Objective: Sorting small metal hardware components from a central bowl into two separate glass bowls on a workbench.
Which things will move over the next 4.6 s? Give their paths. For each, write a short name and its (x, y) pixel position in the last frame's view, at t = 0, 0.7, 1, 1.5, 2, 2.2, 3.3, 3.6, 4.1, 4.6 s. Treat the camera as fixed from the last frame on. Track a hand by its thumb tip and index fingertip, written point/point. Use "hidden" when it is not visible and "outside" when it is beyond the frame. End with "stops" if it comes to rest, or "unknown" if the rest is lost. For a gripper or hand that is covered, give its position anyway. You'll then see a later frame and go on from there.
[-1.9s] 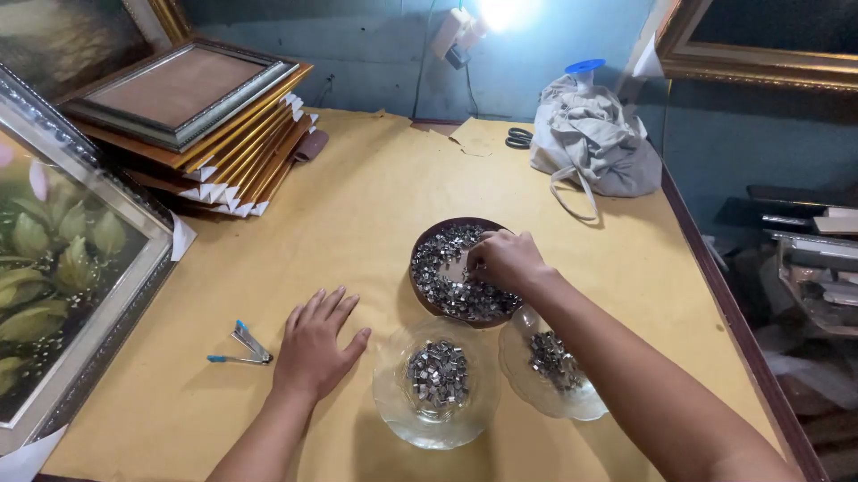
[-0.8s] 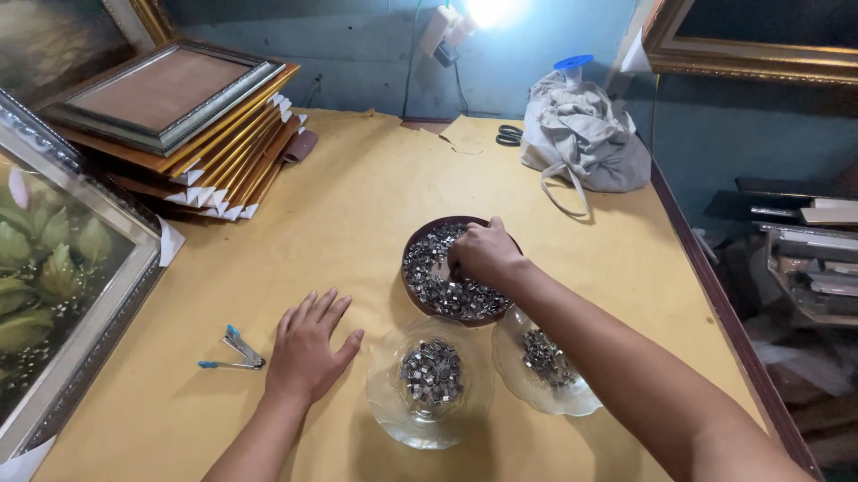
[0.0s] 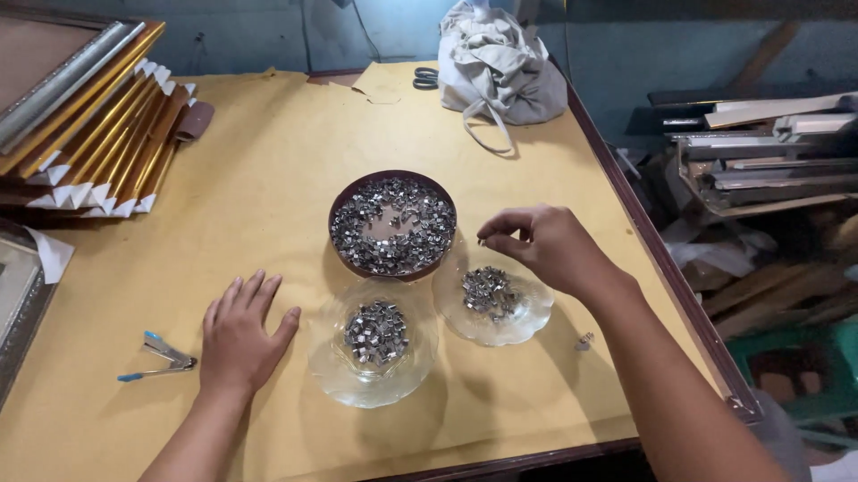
right hand: (487, 246)/(482, 238) (406, 195)/(404, 192) (384, 230)/(385, 222) (387, 206)/(385, 205) (384, 183)/(385, 184) (377, 204)/(385, 210) (513, 228)/(484, 237) (476, 209)/(461, 209) (406, 221)/(413, 218) (378, 216)/(369, 213)

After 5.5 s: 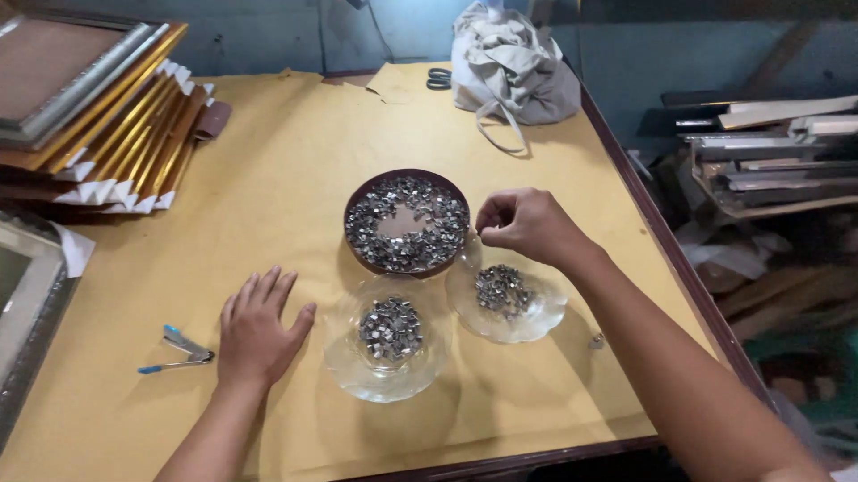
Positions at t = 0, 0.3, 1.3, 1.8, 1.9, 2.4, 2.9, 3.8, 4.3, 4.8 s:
small metal clip: hidden hidden hidden hidden hidden (401, 226) (391, 190) hidden hidden hidden
right hand: (480, 238)/(479, 229) (498, 230)/(494, 224) (392, 194)/(397, 197) (390, 199)/(397, 207) (394, 197)/(398, 204) (397, 213)/(401, 220) (394, 191)/(390, 189) (490, 219)/(486, 223) (394, 205)/(386, 206) (429, 250)/(422, 249)

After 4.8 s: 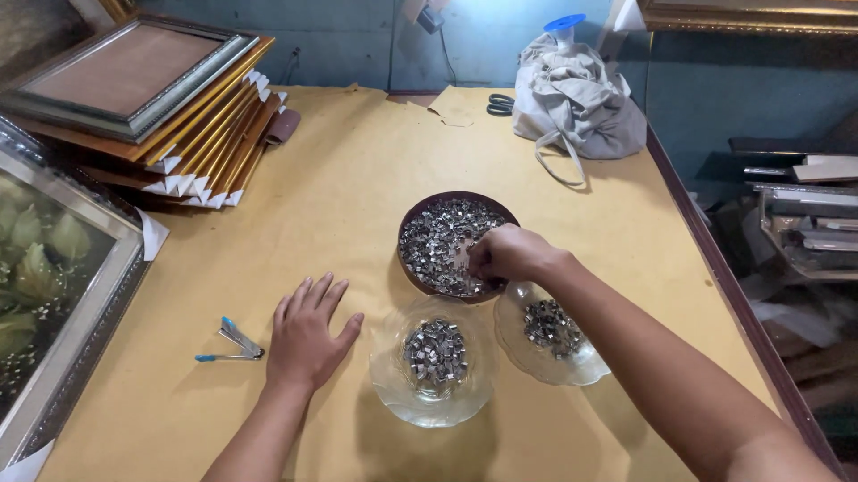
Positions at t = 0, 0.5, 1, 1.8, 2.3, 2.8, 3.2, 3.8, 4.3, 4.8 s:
small metal clip: hidden hidden hidden hidden (479, 228) (459, 253) (419, 294) hidden hidden hidden
right hand: (480, 276)/(473, 274) (479, 265)/(481, 257) (474, 254)/(474, 249) (469, 265)/(462, 261) (482, 217)/(478, 232) (456, 261)/(465, 261) (445, 291)/(420, 291) (486, 255)/(483, 249) (477, 277)/(475, 273) (467, 247)/(456, 238)

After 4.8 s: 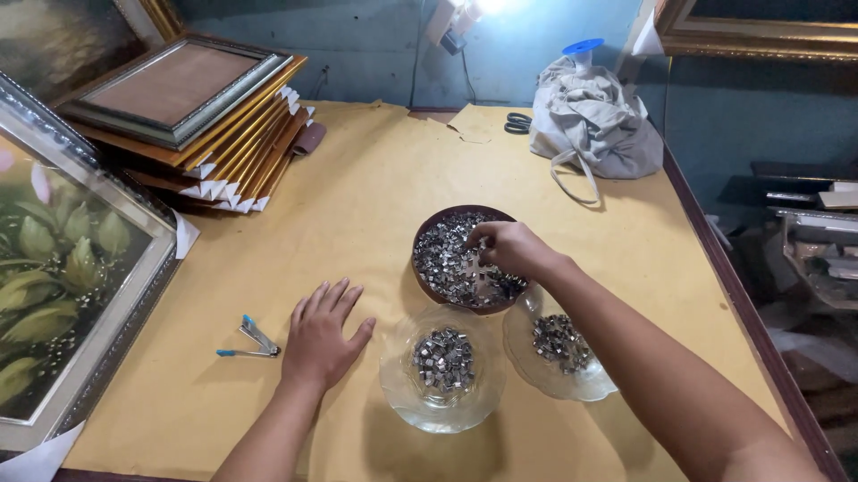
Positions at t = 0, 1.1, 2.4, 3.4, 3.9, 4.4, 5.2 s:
small metal clip: hidden (482, 236) (442, 277) hidden hidden hidden hidden
right hand: (481, 259)/(470, 250) (482, 235)/(486, 233) (446, 283)/(447, 275) (477, 239)/(463, 233) (477, 290)/(479, 284) (475, 283)/(470, 281) (470, 287)/(467, 280)

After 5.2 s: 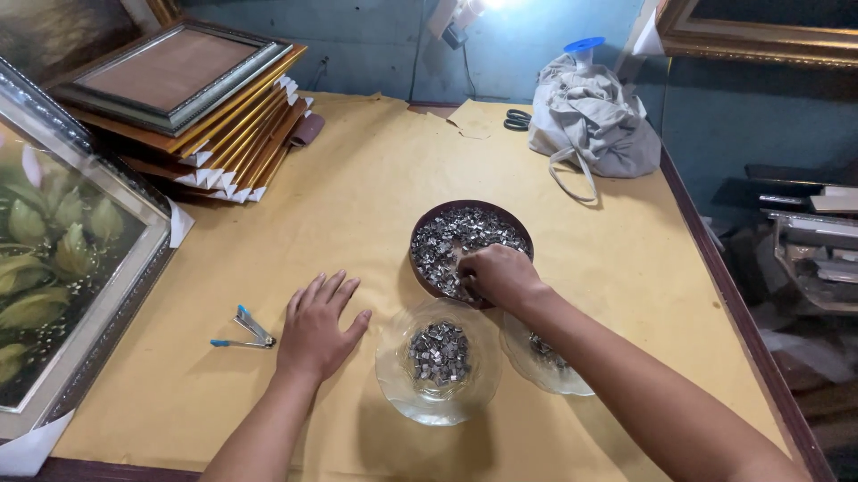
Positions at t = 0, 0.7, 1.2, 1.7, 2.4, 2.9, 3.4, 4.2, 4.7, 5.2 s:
small metal clip: hidden hidden hidden hidden hidden hidden (457, 281) (469, 307) hidden hidden
right hand: (467, 281)/(464, 274) (465, 276)/(463, 272) (464, 272)/(466, 267) (449, 285)/(445, 284) (467, 271)/(462, 264) (468, 275)/(471, 268) (460, 278)/(458, 272) (473, 314)/(470, 313) (477, 293)/(473, 288) (472, 269)/(471, 264)

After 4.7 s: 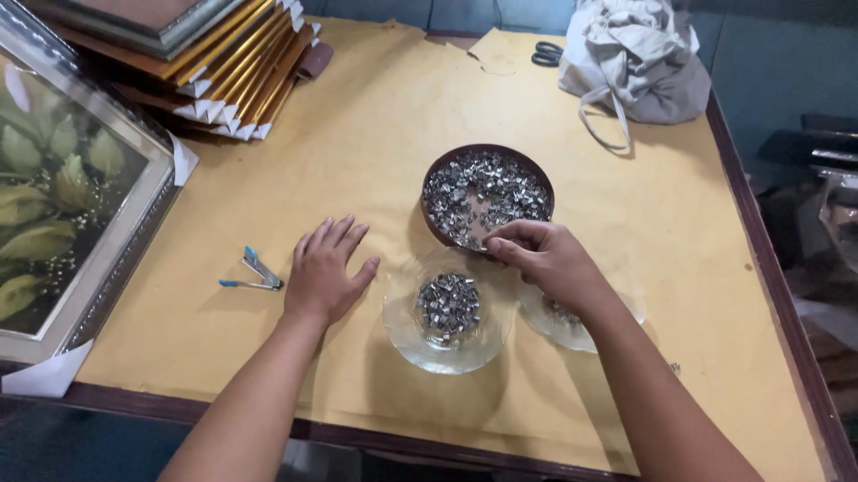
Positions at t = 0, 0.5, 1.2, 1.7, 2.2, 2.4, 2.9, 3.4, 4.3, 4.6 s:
small metal clip: hidden hidden hidden (484, 202) (463, 258) hidden hidden hidden hidden hidden
right hand: (493, 246)/(489, 241) (489, 221)/(488, 215) (485, 211)/(480, 206) (487, 208)/(486, 198) (473, 255)/(463, 250) (468, 267)/(455, 258) (507, 196)/(506, 189) (491, 217)/(491, 212) (485, 201)/(481, 198) (482, 204)/(480, 195)

